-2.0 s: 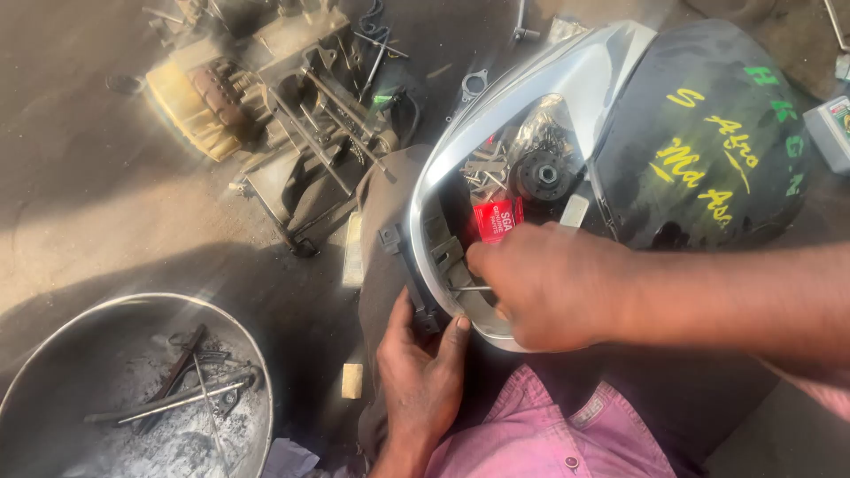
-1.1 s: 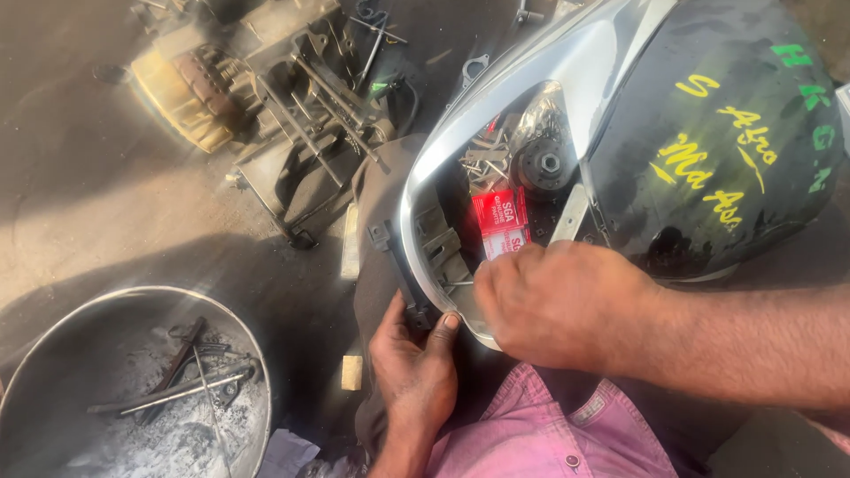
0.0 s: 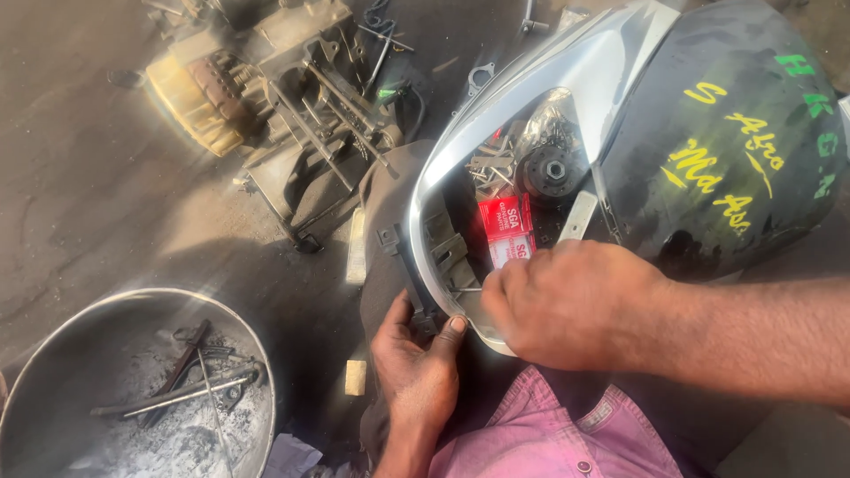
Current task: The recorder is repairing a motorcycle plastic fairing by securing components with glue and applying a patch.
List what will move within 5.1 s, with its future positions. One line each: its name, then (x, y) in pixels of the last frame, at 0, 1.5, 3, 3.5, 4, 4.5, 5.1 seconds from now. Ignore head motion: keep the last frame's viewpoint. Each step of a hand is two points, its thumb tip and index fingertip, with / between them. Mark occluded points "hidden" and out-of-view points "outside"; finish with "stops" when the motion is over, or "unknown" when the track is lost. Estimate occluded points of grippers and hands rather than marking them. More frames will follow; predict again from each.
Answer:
green-handled screwdriver: (479, 289) (475, 291) (474, 297) (466, 296) (491, 303) (464, 302) (476, 295)
right hand: (530, 317)/(527, 283) (522, 328)/(519, 299) (514, 328)/(514, 319) (515, 326)/(474, 288) (526, 339)/(491, 296) (523, 333)/(492, 301) (532, 322)/(495, 279)

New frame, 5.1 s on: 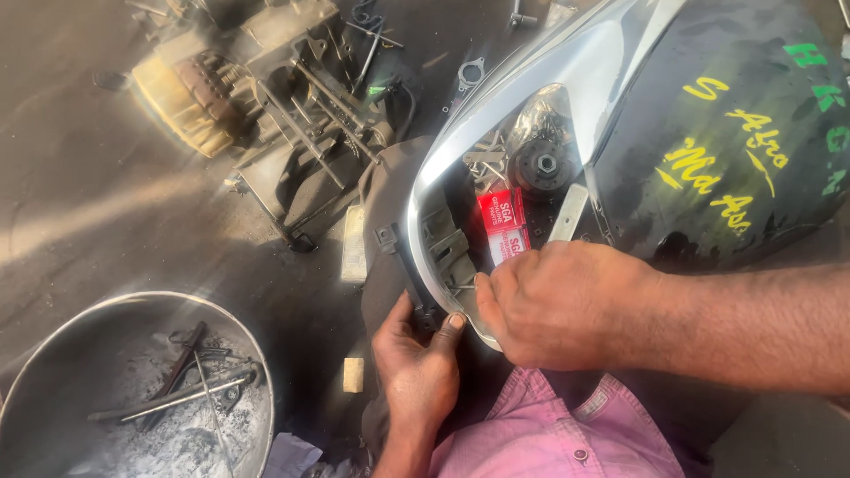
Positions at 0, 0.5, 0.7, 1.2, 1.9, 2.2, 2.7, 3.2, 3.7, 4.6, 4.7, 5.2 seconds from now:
silver and black plastic motorcycle fairing: (604, 167) (617, 164) (618, 164) (632, 173) (618, 164) (621, 157) (618, 158) (639, 156) (621, 148) (613, 158) (620, 145) (616, 136)
green-handled screwdriver: (474, 287) (492, 287) (490, 285) (482, 283) (469, 269) (462, 261) (452, 250) (455, 251) (454, 239) (446, 253) (451, 251) (450, 241)
left hand: (462, 315)/(450, 286) (464, 315)/(448, 279) (463, 313)/(447, 279) (469, 314)/(447, 273) (450, 290)/(439, 266) (448, 296)/(426, 252) (449, 300)/(429, 252) (453, 302)/(440, 268) (454, 300)/(440, 264) (450, 275)/(434, 287) (455, 262)/(442, 266) (462, 248)/(446, 256)
right hand: (530, 312)/(493, 270) (527, 323)/(490, 283) (522, 318)/(495, 284) (511, 298)/(501, 265) (508, 239)/(498, 223) (515, 241)/(499, 204) (494, 234)/(484, 218) (513, 254)/(517, 230) (467, 238)/(496, 224) (499, 257)/(479, 236) (514, 245)/(485, 222) (521, 237)/(501, 217)

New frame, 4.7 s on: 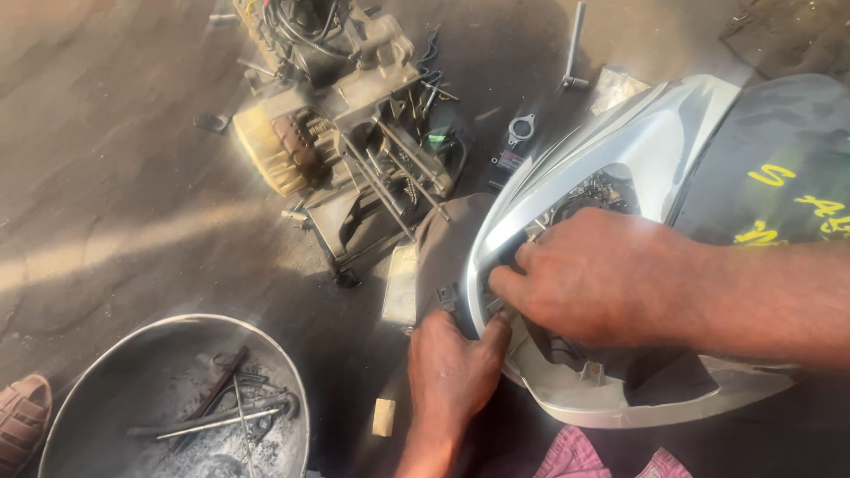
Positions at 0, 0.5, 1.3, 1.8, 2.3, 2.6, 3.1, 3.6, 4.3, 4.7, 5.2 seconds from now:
silver and black plastic motorcycle fairing: (683, 220) (676, 208) (668, 222) (693, 215) (668, 213) (659, 239) (656, 241) (661, 245) (665, 254) (657, 239) (647, 235)
green-handled screwdriver: (499, 304) (499, 293) (498, 276) (501, 271) (495, 277) (524, 305) (551, 347) (529, 344) (521, 343) (519, 314) (491, 291)
left hand: (502, 315)/(485, 315) (510, 301)/(490, 304) (506, 302)/(499, 311) (507, 302)/(496, 309) (496, 298)/(489, 309) (490, 300)/(480, 310) (495, 294)/(484, 305) (494, 294)/(484, 307) (488, 292)/(476, 311) (487, 292)/(476, 306) (485, 299)/(471, 308)
right hand: (565, 307)/(536, 279) (571, 298)/(552, 275) (560, 311)/(547, 280) (567, 312)/(568, 285) (531, 289)/(536, 277) (600, 380)/(580, 340) (598, 400)/(572, 359) (579, 388)/(549, 336) (575, 382)/(569, 375) (575, 376)/(567, 344) (550, 310)/(536, 293)

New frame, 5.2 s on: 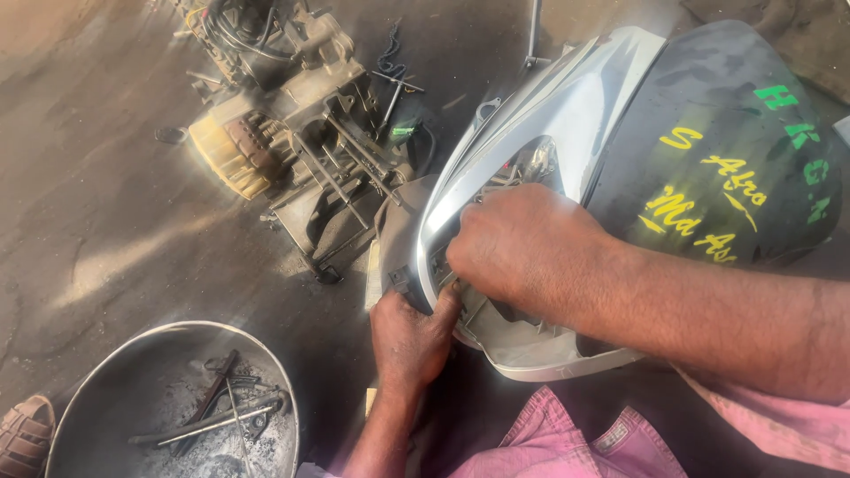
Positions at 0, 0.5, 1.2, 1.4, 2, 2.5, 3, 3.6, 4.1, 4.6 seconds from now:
silver and black plastic motorcycle fairing: (604, 202) (608, 199) (613, 195) (623, 192) (611, 193) (633, 190) (600, 202) (604, 203) (607, 206) (621, 212)
green-handled screwdriver: (450, 275) (449, 266) (452, 267) (452, 269) (444, 269) (448, 273) (487, 327) stops
left hand: (453, 285)/(444, 296) (454, 289)/(449, 302) (458, 292)/(450, 306) (460, 292)/(449, 300) (452, 290)/(448, 301) (451, 290)/(443, 303) (451, 282)/(437, 317) (453, 279)/(443, 315) (452, 280)/(444, 308) (447, 281)/(440, 305)
right hand: (509, 287)/(495, 272) (506, 280)/(492, 265) (514, 277)/(507, 250) (514, 293)/(514, 269) (509, 282)/(497, 254) (498, 288)/(516, 287) (560, 367)/(553, 352) (548, 356)/(534, 329) (553, 356)/(534, 326) (542, 352)/(528, 312)

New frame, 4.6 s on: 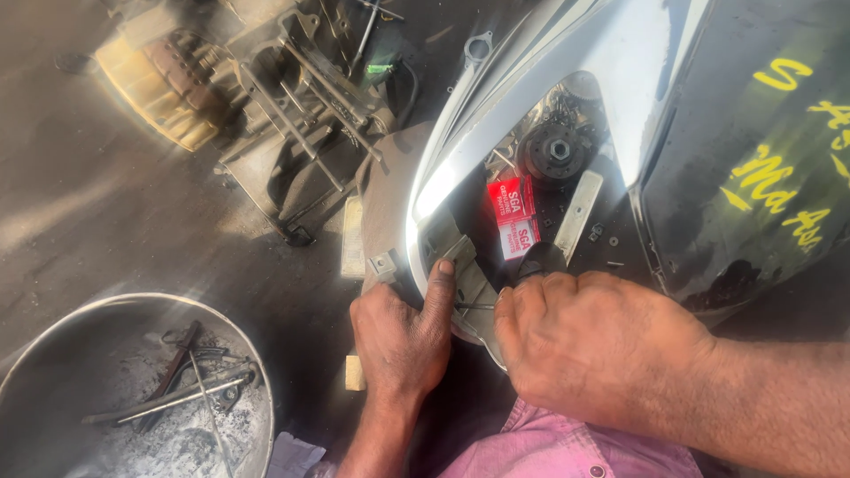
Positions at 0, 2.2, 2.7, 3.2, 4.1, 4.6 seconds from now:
silver and black plastic motorcycle fairing: (651, 183) (744, 206) (842, 131) (762, 217) (717, 263) (697, 257)
green-handled screwdriver: (494, 307) hidden hidden hidden (540, 260) (535, 255)
left hand: (447, 261)/(439, 286) (441, 215)/(501, 214) (552, 207)/(489, 98) (535, 204)/(502, 139) (511, 195)/(501, 154) (506, 192)/(493, 155)

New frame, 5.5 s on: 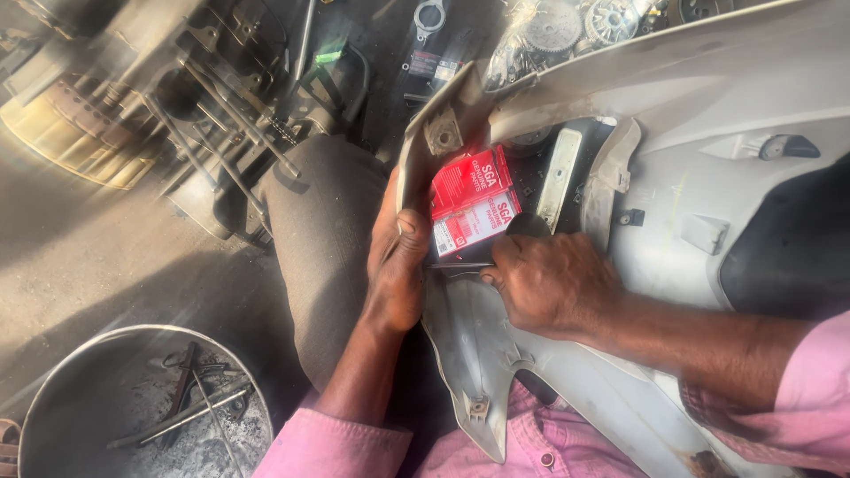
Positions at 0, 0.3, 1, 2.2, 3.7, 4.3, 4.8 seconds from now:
silver and black plastic motorcycle fairing: (657, 246) (655, 245) (687, 217) (677, 218) (681, 228) (675, 243) (667, 240)
green-handled screwdriver: (489, 266) (484, 265) (492, 208) (485, 202) (496, 229) (488, 249) (485, 257)
left hand: (406, 216)/(425, 146) (404, 213)/(420, 144) (430, 213)/(419, 137) (427, 254)/(413, 136) (427, 242)/(433, 157) (424, 239)/(429, 162) (420, 248)/(424, 159)
right hand: (483, 275)/(510, 267) (487, 273)/(510, 269) (490, 223)/(508, 223) (484, 220)/(486, 189) (495, 233)/(506, 239) (490, 264)/(511, 262) (486, 271)/(490, 255)

